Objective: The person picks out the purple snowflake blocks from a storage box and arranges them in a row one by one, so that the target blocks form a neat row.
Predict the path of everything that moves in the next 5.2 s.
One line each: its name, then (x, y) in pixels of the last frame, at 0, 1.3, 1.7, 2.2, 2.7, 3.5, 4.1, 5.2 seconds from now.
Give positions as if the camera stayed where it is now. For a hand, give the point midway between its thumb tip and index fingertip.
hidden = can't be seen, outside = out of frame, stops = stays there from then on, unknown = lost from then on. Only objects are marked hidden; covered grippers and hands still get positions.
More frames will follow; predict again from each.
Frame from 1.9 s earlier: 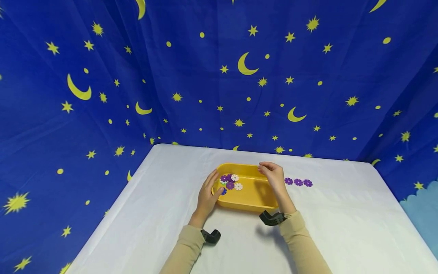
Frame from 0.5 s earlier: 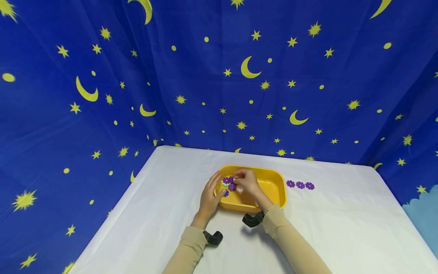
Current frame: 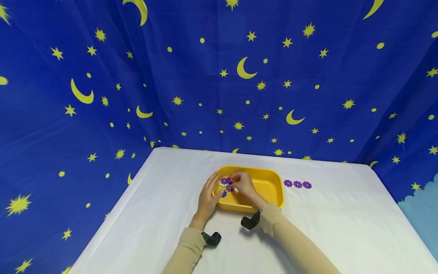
purple snowflake block: (230, 188) (227, 188) (230, 184) (232, 180) (232, 179) (234, 175) (236, 175) (253, 167)
right hand: (230, 183) (224, 189) (226, 185) (227, 180) (227, 179) (231, 174) (232, 174) (250, 165)

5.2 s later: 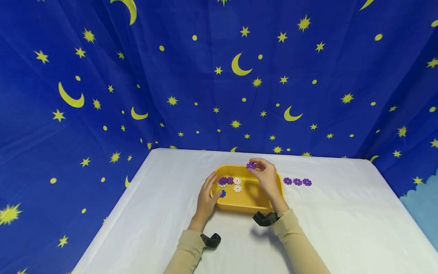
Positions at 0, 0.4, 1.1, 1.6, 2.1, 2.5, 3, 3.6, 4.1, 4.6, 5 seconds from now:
purple snowflake block: (251, 166) (267, 161) (297, 161) (311, 167) (316, 176) (316, 180) stops
right hand: (248, 165) (263, 160) (296, 160) (310, 165) (317, 172) (318, 176) (322, 176) (326, 175) (323, 170) (317, 163) (300, 160)

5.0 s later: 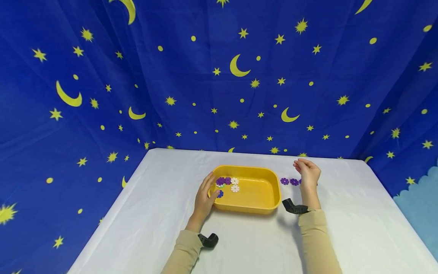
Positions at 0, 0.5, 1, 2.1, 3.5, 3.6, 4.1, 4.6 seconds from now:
right hand: (297, 160) (287, 159) (277, 159) (249, 166) (227, 177) (226, 177) (227, 182) (226, 183)

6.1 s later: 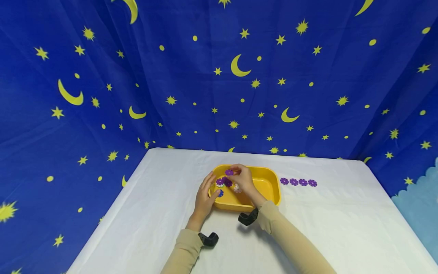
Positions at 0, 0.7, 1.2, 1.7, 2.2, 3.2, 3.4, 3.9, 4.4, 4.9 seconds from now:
purple snowflake block: (229, 173) (232, 170) (235, 169) (245, 165) (264, 161) (314, 162) (319, 166) (324, 174) (323, 180) (322, 183)
right hand: (227, 173) (229, 170) (232, 169) (244, 165) (263, 161) (313, 163) (318, 166) (323, 174) (323, 179) (323, 182)

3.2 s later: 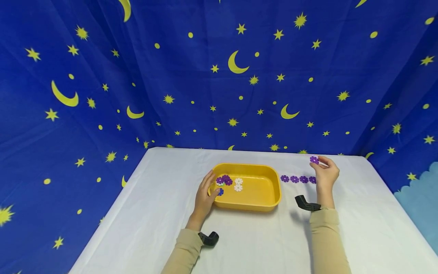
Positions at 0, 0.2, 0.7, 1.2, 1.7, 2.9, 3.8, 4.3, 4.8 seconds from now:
purple snowflake block: (314, 160) (319, 163) (324, 171) (324, 177) (322, 180) stops
right hand: (313, 160) (318, 163) (324, 171) (324, 177) (324, 179) (317, 165) (288, 157) (271, 158) (257, 162)

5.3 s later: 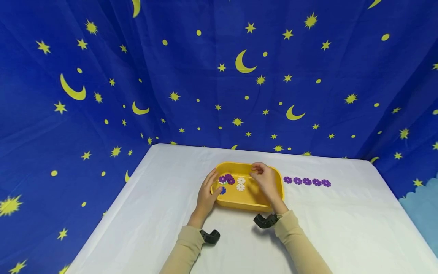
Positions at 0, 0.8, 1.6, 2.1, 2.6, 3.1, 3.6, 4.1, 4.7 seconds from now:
purple snowflake block: (231, 180) (231, 180) (231, 180) (230, 179) (231, 178) (232, 178) (234, 175) (235, 173) (237, 171)
right hand: (250, 170) (230, 172) (227, 178) (226, 180) (228, 177) (227, 178) (227, 176) (228, 172) (232, 170)

